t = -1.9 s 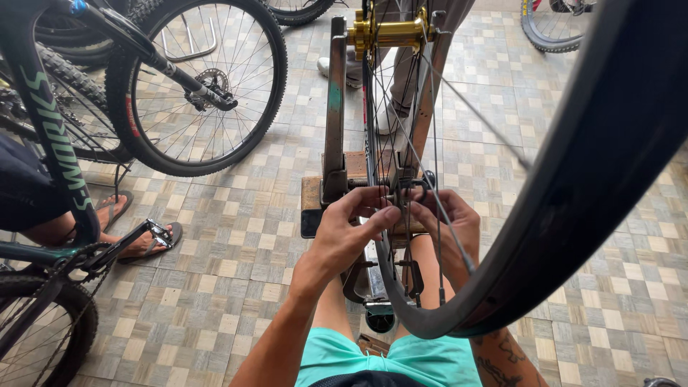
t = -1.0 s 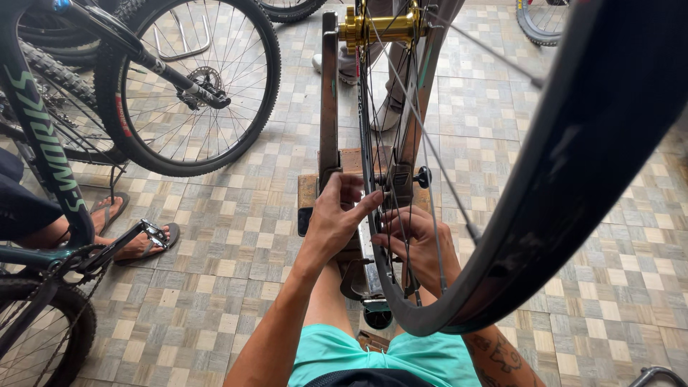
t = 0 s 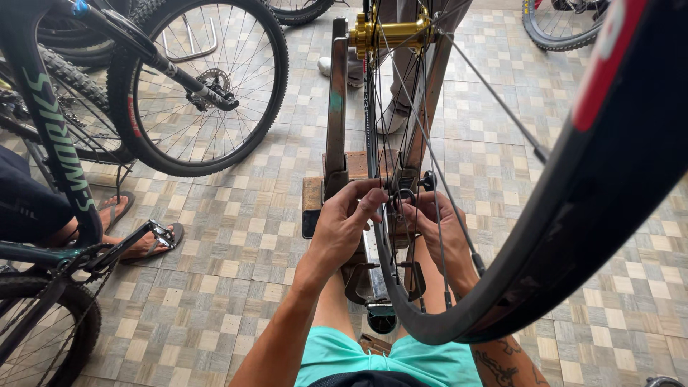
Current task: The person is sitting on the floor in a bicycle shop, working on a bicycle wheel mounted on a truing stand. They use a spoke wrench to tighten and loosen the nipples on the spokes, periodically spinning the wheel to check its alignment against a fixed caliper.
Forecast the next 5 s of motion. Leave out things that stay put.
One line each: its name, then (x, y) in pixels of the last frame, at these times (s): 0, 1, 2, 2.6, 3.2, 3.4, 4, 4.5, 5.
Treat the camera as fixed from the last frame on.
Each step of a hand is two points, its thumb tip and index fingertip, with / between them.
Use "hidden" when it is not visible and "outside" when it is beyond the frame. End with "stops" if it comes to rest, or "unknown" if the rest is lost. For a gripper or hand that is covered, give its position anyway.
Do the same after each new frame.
black bicycle wheel with gold hub: (394, 34) (397, 31) (396, 34) (395, 35) (394, 37) (387, 37) (359, 31) (374, 28) (374, 26)
small black ring spoke wrench: (404, 201) (419, 213) hidden hidden hidden hidden (408, 322) stops
left hand: (379, 195)/(382, 185) (362, 169)/(361, 154) (359, 186)/(354, 171) (360, 186)/(355, 172) (367, 187)/(360, 171) (361, 189)/(354, 174) (343, 178)/(337, 162) (350, 177)/(343, 160) (356, 177)/(346, 160)
right hand: (406, 206)/(405, 202) (417, 216)/(415, 217) (405, 303)/(407, 293) (391, 322)/(396, 308) (386, 334)/(392, 311) (382, 339)/(385, 310) (389, 340)/(388, 304) stops

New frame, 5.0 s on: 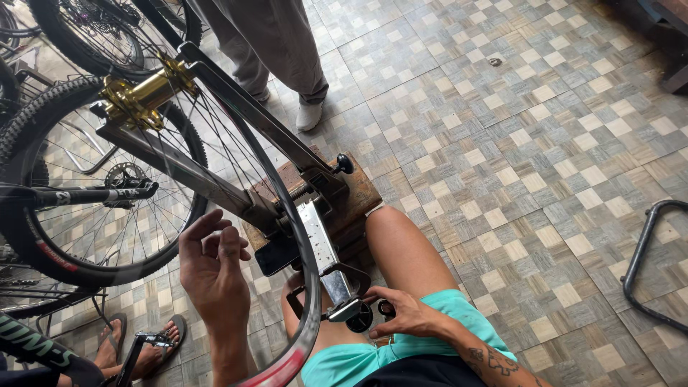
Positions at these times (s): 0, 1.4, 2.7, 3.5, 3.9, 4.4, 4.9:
black bicycle wheel with gold hub: (148, 92) (141, 91) (175, 83) (168, 84) (103, 109) (158, 90) (163, 86)
small black ring spoke wrench: (385, 309) hidden (415, 270) (405, 278) stops
left hand: (232, 231)/(219, 218) (222, 242)/(214, 208) (236, 228)/(233, 209) (246, 231)/(251, 208) (216, 264)/(197, 234) (226, 231)/(233, 216) (235, 228)/(237, 210)
right hand: (373, 336)/(363, 301) (392, 324)/(406, 303) (405, 278)/(405, 269) (399, 285)/(399, 275) stops

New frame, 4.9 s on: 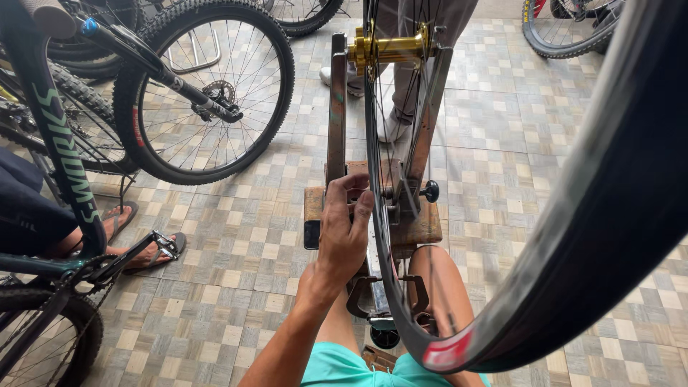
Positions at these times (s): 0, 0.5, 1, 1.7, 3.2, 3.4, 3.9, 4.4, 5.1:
black bicycle wheel with gold hub: (394, 48) (392, 50) (395, 53) (394, 51) (373, 43) (371, 42) (397, 47) stops
small black ring spoke wrench: (425, 319) (423, 320) (425, 322) (424, 322) (399, 231) (394, 227) (390, 229) (391, 229) (402, 241)
left hand: (369, 193)/(367, 179) (369, 194)/(366, 177) (389, 204)/(390, 186) (386, 195)/(386, 180) (368, 217)/(380, 203) (382, 219)/(382, 209) (376, 214)/(386, 209) (391, 228)/(373, 229) (393, 212)/(386, 190)
right hand: (418, 325)/(418, 315) (419, 327)/(419, 315) (418, 328)/(417, 315) (418, 327)/(416, 314) (403, 241)/(398, 230) (398, 240)/(395, 233) (405, 237)/(397, 228) (395, 240)/(395, 221) (408, 253)/(405, 241)

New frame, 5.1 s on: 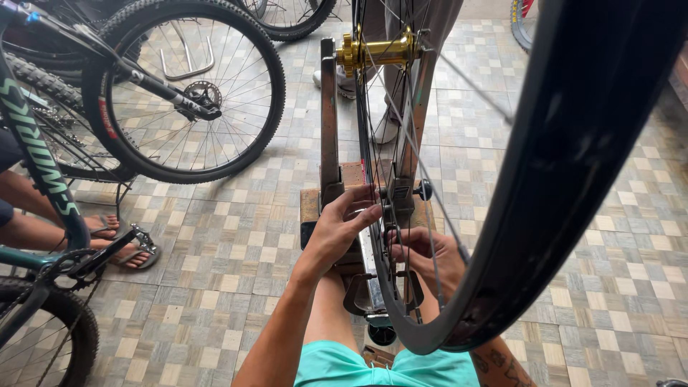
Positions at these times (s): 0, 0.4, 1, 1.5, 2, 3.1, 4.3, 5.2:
black bicycle wheel with gold hub: (382, 52) (385, 52) (382, 53) (384, 53) (380, 51) (382, 53) (383, 70) (387, 66)
small black ring spoke wrench: (391, 238) (391, 234) (378, 237) (391, 212) (408, 216) (432, 262) (451, 276) (453, 272)
left hand: (380, 209)/(374, 188) (380, 210)/(374, 188) (377, 208)/(374, 186) (381, 209)/(375, 186) (361, 197)/(367, 183) (376, 184)/(368, 160) (370, 189)/(365, 157) (386, 203)/(374, 169)
right hand: (396, 248)/(394, 237) (394, 243)/(391, 237) (379, 242)/(374, 225) (398, 220)/(396, 210) (411, 224)/(410, 220) (430, 272)/(429, 265) (446, 282)/(446, 277) (462, 292)/(461, 270)

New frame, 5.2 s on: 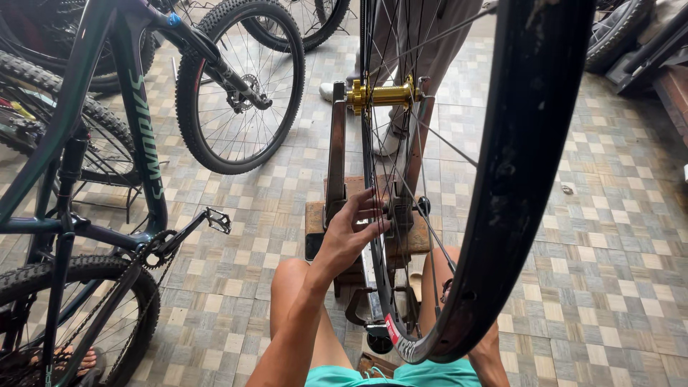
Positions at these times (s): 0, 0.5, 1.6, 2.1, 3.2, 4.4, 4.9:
black bicycle wheel with gold hub: (388, 96) (385, 99) (385, 96) (387, 95) (414, 89) (383, 74) (383, 74)
small black ring spoke wrench: (448, 287) (449, 284) (442, 286) (428, 292) hidden hidden hidden
left hand: (385, 223)/(374, 190) (388, 222)/(371, 183) (367, 211)/(369, 198) (376, 207)/(366, 182) (373, 232)/(367, 200) unknown
right hand: (456, 308)/(456, 285) (449, 300)/(451, 288) (439, 295)/(438, 290) (446, 310)/(440, 289) (371, 317)/(364, 331) (394, 179)/(396, 183) (386, 178)/(390, 187)

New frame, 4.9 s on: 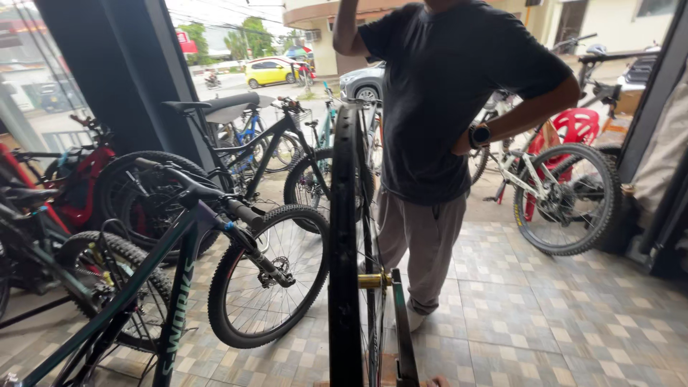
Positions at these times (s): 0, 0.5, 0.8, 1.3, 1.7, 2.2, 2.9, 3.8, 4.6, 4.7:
black bicycle wheel with gold hub: (363, 281) (363, 281) (363, 281) (388, 303) (409, 313) (387, 297) (405, 313) (388, 302) stops
right hand: (412, 354)/(418, 365) (412, 342)/(418, 360) (437, 377)/outside outside outside outside outside outside outside outside

